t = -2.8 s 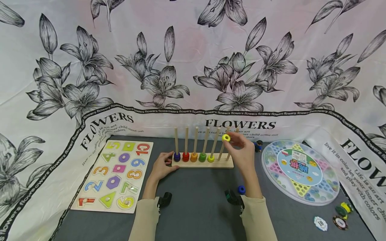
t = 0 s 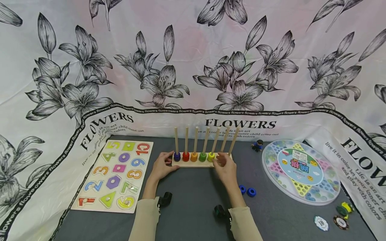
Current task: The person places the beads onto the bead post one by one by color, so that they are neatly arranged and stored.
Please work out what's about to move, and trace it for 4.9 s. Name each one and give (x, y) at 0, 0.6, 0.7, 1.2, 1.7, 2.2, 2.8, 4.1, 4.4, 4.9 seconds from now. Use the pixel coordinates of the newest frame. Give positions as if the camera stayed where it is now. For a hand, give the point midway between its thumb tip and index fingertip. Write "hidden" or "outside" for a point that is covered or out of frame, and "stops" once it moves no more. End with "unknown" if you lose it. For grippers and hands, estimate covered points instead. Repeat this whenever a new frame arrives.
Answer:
blue ring bead: (242, 189) (242, 189) (242, 189) (242, 189) (242, 188) (239, 165) (235, 133) (229, 129) (228, 131) (222, 147)
right hand: (218, 156) (233, 165) (236, 169) (241, 187) (242, 185) (240, 163) (237, 132) (231, 128) (230, 130) (225, 147)

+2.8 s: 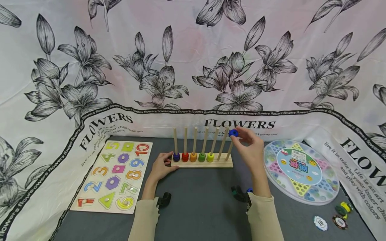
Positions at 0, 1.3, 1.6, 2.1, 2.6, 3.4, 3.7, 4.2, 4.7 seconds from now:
blue ring bead: (233, 133) (228, 129) (227, 131) (222, 147) (219, 157) stops
right hand: (236, 132) (230, 128) (229, 130) (224, 147) (222, 157) (235, 164) (250, 174) (256, 191) (253, 190)

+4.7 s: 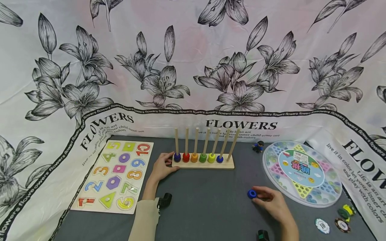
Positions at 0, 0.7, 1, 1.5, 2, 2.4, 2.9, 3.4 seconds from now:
blue ring bead: (252, 194) (249, 175) (244, 153) (235, 131) (230, 127) (228, 126) (228, 130) (225, 138)
right hand: (254, 192) (251, 174) (247, 152) (239, 131) (234, 127) (231, 127) (231, 131) (228, 137)

